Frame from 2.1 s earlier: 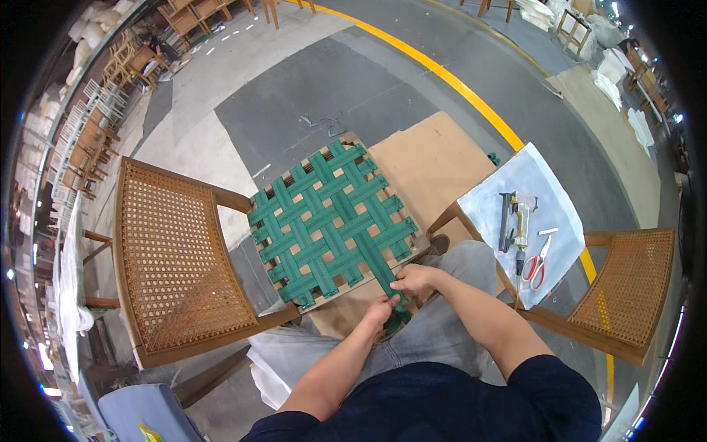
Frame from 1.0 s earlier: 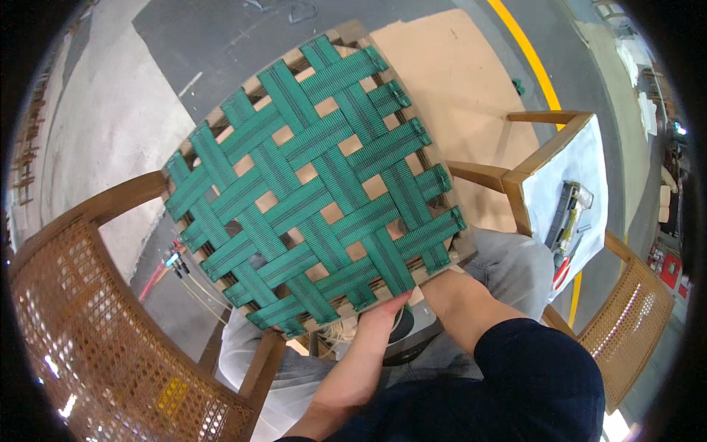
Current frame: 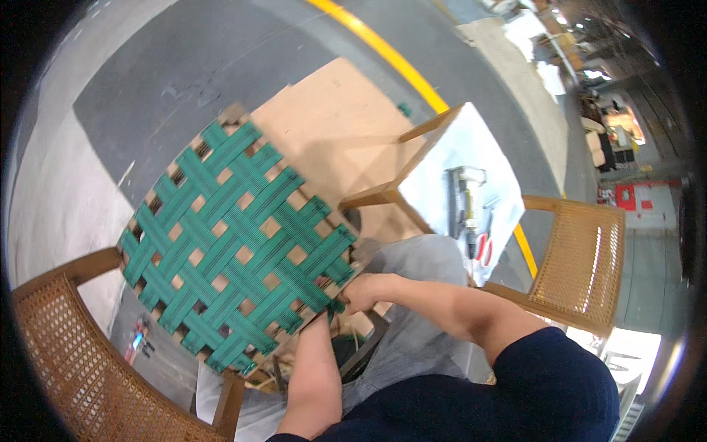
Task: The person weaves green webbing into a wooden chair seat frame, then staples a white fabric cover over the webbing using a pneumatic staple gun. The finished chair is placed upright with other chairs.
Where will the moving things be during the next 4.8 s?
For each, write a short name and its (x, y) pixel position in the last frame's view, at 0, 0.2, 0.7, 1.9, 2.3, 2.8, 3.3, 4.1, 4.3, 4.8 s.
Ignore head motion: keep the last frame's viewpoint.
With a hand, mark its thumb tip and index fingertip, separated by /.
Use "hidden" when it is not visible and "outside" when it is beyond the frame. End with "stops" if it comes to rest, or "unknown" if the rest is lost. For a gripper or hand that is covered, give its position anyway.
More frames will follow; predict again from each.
green webbing strap: (333, 308) (330, 305) (332, 304) (336, 279) (332, 274) (330, 285) (323, 328) (305, 327) stops
pneumatic staple gun: (465, 197) (465, 197) (477, 195) (357, 321) (347, 325) (382, 309) (372, 309) (348, 308) (352, 305) (346, 317)
left hand: (299, 270)/(309, 264) (296, 262)/(306, 256) (308, 253)/(318, 247) (321, 266)/(329, 261) (325, 267)/(332, 263) (328, 299)/(328, 298) (310, 299)/(321, 301) (287, 273)/(304, 275) stops
right hand: (353, 316)/(353, 303) (429, 222)/(425, 220) (477, 196)/(480, 187) (341, 322)/(347, 309) (334, 326)/(341, 320) (363, 309)/(370, 303) (355, 312)/(358, 300) (335, 311)/(341, 299) (336, 313)/(341, 299) (332, 320)/(337, 309)

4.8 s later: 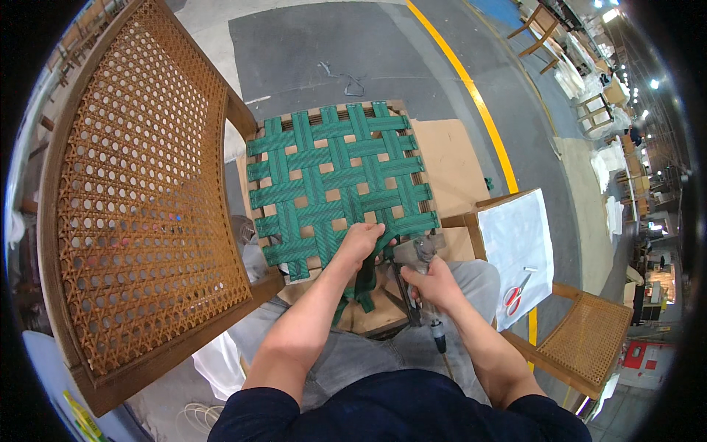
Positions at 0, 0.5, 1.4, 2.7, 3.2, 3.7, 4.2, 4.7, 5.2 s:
green webbing strap: (366, 276) (372, 297) (370, 292) (371, 286) (398, 282) (394, 252) (389, 236) (415, 244) (414, 276)
pneumatic staple gun: (418, 267) (537, 253) (511, 250) stops
red-handled scissors: (515, 296) (515, 296) (511, 293) (425, 255) (496, 239) (516, 306) stops
left hand: (385, 223)/(393, 235) (392, 261)/(384, 256) (385, 252)/(383, 252) (387, 240)/(390, 249) (397, 248)/(397, 236) (406, 256)/(391, 252) (395, 283)/(377, 264) (276, 284)/(218, 276) (232, 233)/(192, 209)
right hand: (403, 268)/(408, 265) (544, 235)/(536, 240) (505, 298)/(512, 300) (427, 264)/(424, 245) (483, 241)/(493, 232) (517, 289)/(530, 284) (397, 252)/(388, 235) (426, 206)/(423, 197) (422, 247)/(412, 248)

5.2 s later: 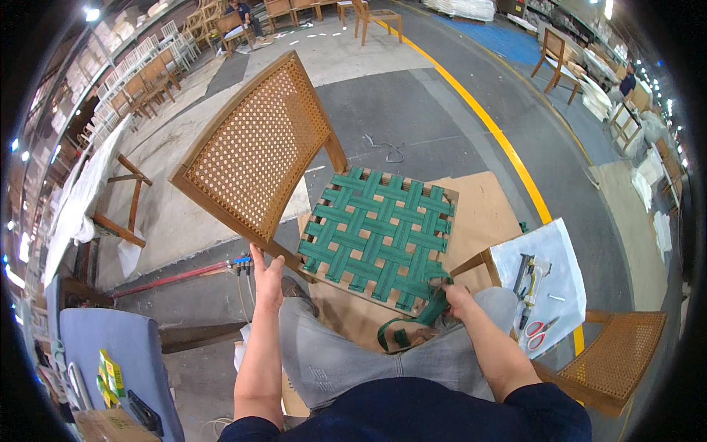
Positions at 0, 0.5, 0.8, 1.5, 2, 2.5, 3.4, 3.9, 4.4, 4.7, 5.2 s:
green webbing strap: (432, 308) (401, 307) (393, 284) (382, 261) (406, 278) (374, 255) (391, 256) (391, 257) (395, 262) stops
left hand: (280, 258)/(254, 241) (399, 292)/(403, 266) (369, 236)/(369, 234) (375, 240)/(367, 233) (362, 227)/(358, 236) (350, 202)/(344, 209) (353, 200)/(355, 204) (346, 202)/(342, 195) (347, 192)/(340, 178) stops
right hand: (437, 281)/(430, 284) (401, 299)/(397, 295) (410, 311)/(412, 313) (385, 257)/(381, 256) (385, 223)/(364, 230) (375, 255)/(370, 256) (363, 194)/(361, 190) (359, 190)/(359, 188) (351, 179)/(352, 178) (346, 177)/(348, 177) (405, 168)/(405, 167)

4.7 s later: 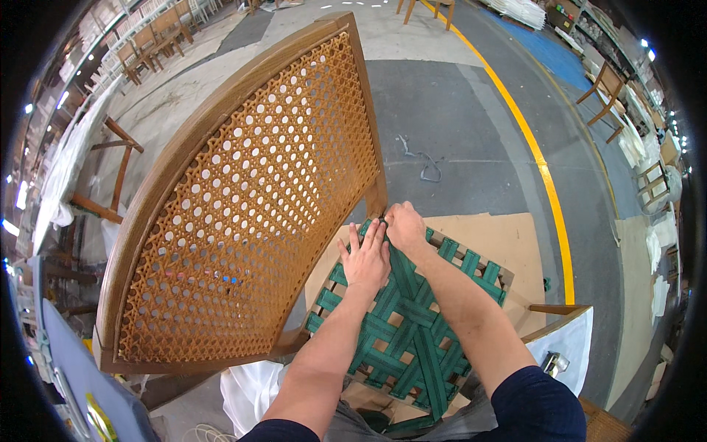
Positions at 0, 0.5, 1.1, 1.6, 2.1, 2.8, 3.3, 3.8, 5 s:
pneumatic staple gun: (553, 365) (553, 365) (542, 374) (505, 279) (404, 239) (394, 241) (392, 244) (397, 243) (556, 380)
left hand: (386, 243)/(381, 222) (381, 241)/(377, 220) (385, 237)/(382, 216) (386, 239)/(381, 218) (386, 241)/(382, 219) (387, 241)/(384, 225) (386, 241)/(385, 232) (384, 240)/(382, 232) (423, 415)/(411, 403)
right hand: (388, 218)/(390, 216) (472, 235)/(470, 230) (547, 380)/(550, 378) (498, 267)/(501, 259) (392, 222)/(398, 219) (387, 226)/(393, 224) (387, 228)/(394, 228) (393, 227)/(401, 222) (560, 361)/(559, 363)

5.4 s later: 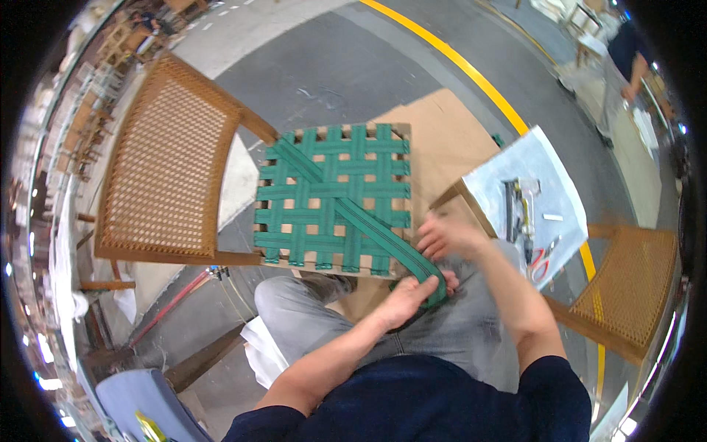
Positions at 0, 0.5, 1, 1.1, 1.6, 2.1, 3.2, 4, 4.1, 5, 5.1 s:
wooden cane-back chair with green webbed seat: (312, 201) (312, 201) (300, 187) (312, 189) stops
green webbing strap: (387, 241) (366, 227) (355, 213) (374, 224) (380, 229) (361, 211) (375, 228) (380, 224) (366, 228) (375, 217) (376, 215)
pneumatic staple gun: (521, 207) (521, 207) (521, 207) (521, 207) (521, 207) (521, 207) (521, 207) (521, 207) (521, 207) (494, 205) (454, 221)
left hand: (435, 279)/(449, 277) (361, 255)/(378, 256) (333, 226)/(353, 234) (339, 228)/(359, 241) (384, 243)/(397, 256) (389, 236)/(400, 240) (335, 226)/(353, 243) (416, 251)/(402, 270) (401, 252)/(389, 271) (412, 252)/(404, 268) (413, 252)/(406, 268)
right hand: (428, 214)/(420, 231) (365, 225)/(369, 237) (376, 228)/(382, 243) (408, 259)/(414, 272) (402, 259)/(397, 271) (364, 213)/(363, 227) (409, 263)/(414, 278) (407, 266)/(405, 274) (407, 257)/(406, 253) (479, 203)/(481, 190) (441, 223)/(441, 211)

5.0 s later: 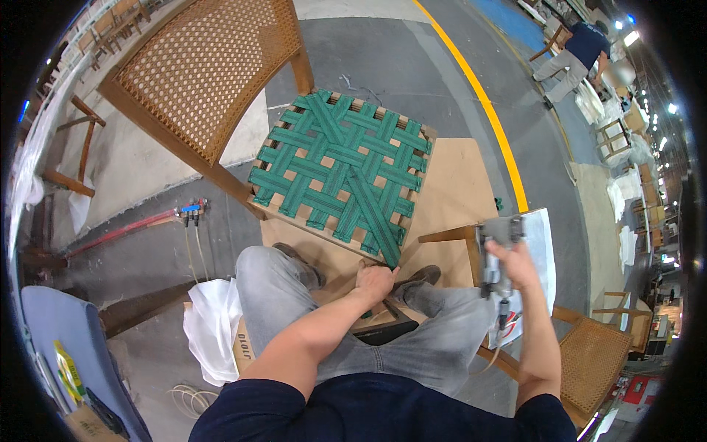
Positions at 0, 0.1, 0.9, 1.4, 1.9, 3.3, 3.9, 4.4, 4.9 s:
green webbing strap: (376, 221) (377, 219) (379, 219) (380, 216) (362, 237) (369, 240) (366, 244) (364, 252) (364, 239)
pneumatic staple gun: (499, 252) (461, 252) (414, 262) (415, 262) (428, 262) (450, 254) (511, 271) stops
red-handled scissors: (509, 324) (509, 324) (509, 324) (509, 324) (509, 324) (509, 324) (510, 324) (511, 323) (515, 289)
left hand: (399, 269)/(384, 282) (401, 269)/(385, 282) (401, 269)/(388, 281) (402, 271)/(391, 281) (368, 215)/(378, 222) (370, 213)/(378, 215) (369, 232)/(375, 234) (372, 227)/(378, 234) (370, 212)/(376, 220)
right hand: (488, 245)/(491, 234) (450, 249)/(451, 239) (397, 257)/(406, 256) (399, 256)/(407, 258) (411, 257)/(415, 257) (440, 246)/(441, 246) (513, 251)/(505, 257) (498, 320)/(515, 310) (501, 291)/(511, 273)

